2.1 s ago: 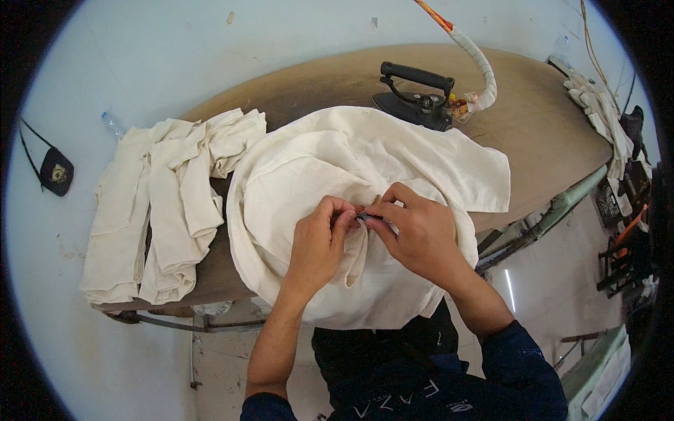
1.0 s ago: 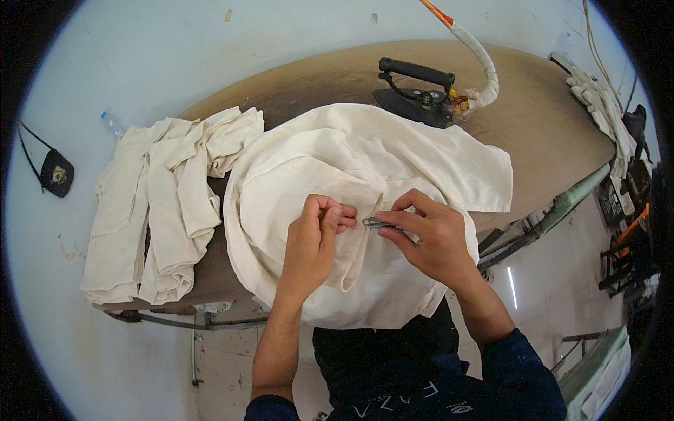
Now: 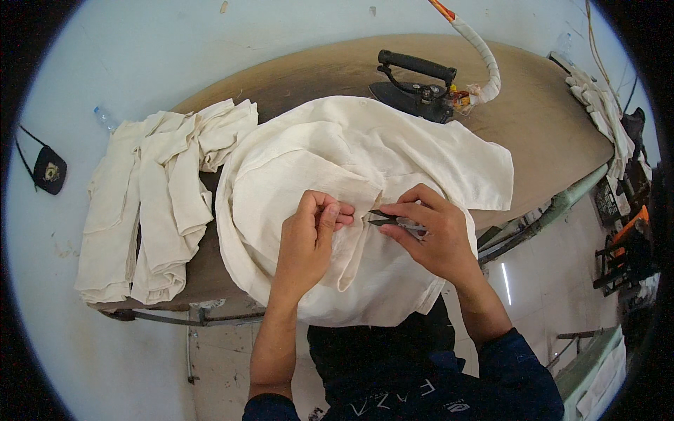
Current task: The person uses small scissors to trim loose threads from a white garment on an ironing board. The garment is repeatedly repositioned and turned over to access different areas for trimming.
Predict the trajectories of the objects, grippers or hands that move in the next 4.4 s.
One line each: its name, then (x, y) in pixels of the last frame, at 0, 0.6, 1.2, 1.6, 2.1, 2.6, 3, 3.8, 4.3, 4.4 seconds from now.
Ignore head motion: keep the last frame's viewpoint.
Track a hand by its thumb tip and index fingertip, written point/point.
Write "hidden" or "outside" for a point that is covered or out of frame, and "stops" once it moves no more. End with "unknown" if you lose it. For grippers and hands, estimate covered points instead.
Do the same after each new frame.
small black thread scissors: (392, 219) (398, 220) (417, 216) (413, 217) (407, 219) (357, 206) (357, 209) (372, 214) (364, 211) (363, 212)
left hand: (338, 204)/(338, 208) (345, 211)/(344, 210) (361, 225)/(360, 210) (333, 212)/(334, 198) (330, 201)/(326, 198) (319, 196)/(316, 201) (321, 198)/(319, 202) (339, 214)/(326, 200) stops
right hand: (384, 231)/(385, 211) (388, 226)/(389, 211) (402, 224)/(407, 206) unknown

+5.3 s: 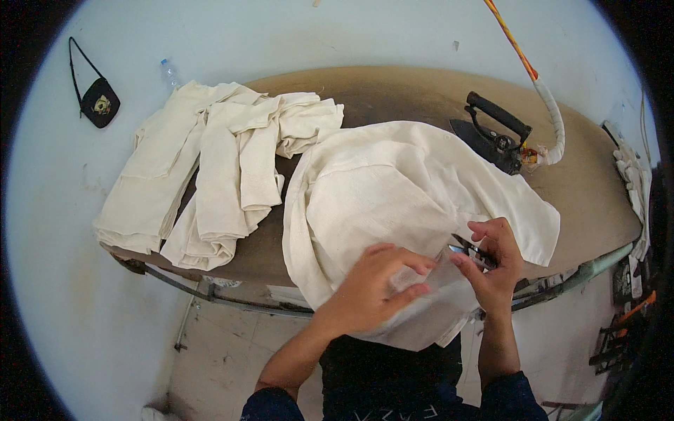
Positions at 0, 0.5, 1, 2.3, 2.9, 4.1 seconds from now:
small black thread scissors: (471, 252) (438, 253) (452, 263) (419, 333) (427, 308) (409, 347)
white shirt: (402, 224) (412, 228) (415, 238) (373, 347) (378, 331) (380, 354)
left hand: (421, 280)/(416, 267) (311, 214)/(290, 197) (320, 214)/(287, 184) (333, 341)/(334, 313) (355, 347)/(356, 314) (333, 356)/(330, 340)
right hand: (447, 260)/(469, 227) (425, 268)/(422, 229) (443, 272)/(438, 251) (392, 344)/(396, 325) (401, 322)/(420, 282) (393, 353)/(400, 328)

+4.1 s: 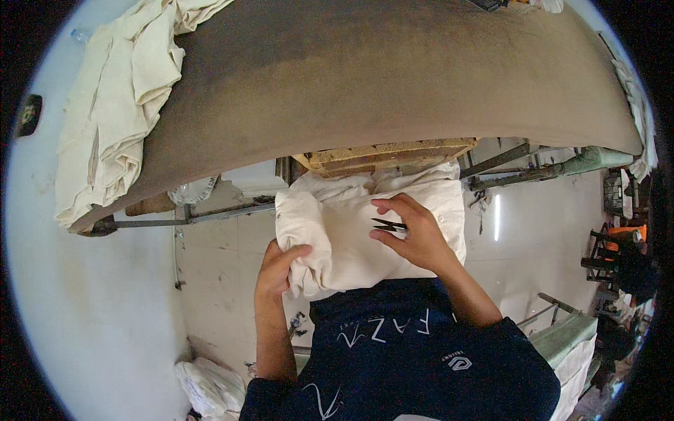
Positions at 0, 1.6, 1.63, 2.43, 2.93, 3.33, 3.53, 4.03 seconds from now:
small black thread scissors: (391, 226) (412, 203) (414, 204) (426, 209) (375, 215) (344, 213) (341, 214) (427, 198)
white shirt: (358, 238) (346, 230) (345, 231) (370, 233) (361, 237) (357, 241) (358, 241) (375, 232)
left hand: (305, 250)/(301, 229) (260, 237)/(243, 200) (256, 234)/(239, 206) (338, 217)/(328, 201) (323, 211)/(322, 211) (321, 211)/(319, 209) (322, 211)/(320, 210) (331, 196)/(326, 192)
right hand: (373, 235)/(376, 202) (389, 232)/(398, 182) (394, 228)/(403, 183) (422, 213)/(423, 204) (369, 225)/(371, 205) (341, 218)/(341, 210) (338, 218)/(339, 210) (413, 202)/(421, 185)

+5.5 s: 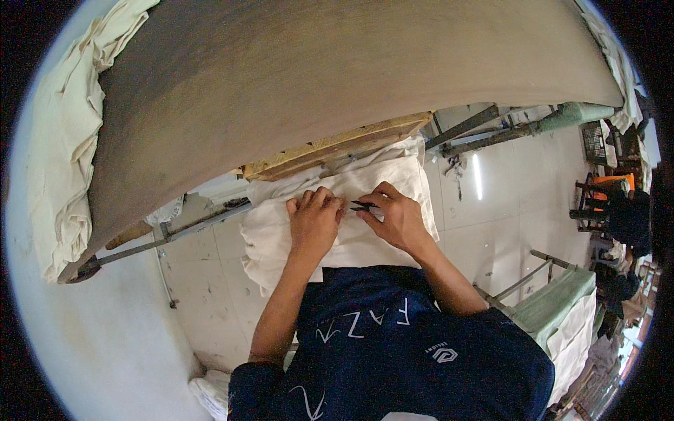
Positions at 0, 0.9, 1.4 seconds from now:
small black thread scissors: (365, 207) (349, 210) (357, 206)
left hand: (337, 211)/(338, 204) (332, 211)/(327, 206) (319, 207)/(317, 207)
right hand: (361, 213)/(363, 200) (347, 216)/(348, 208) (350, 211)/(351, 202)

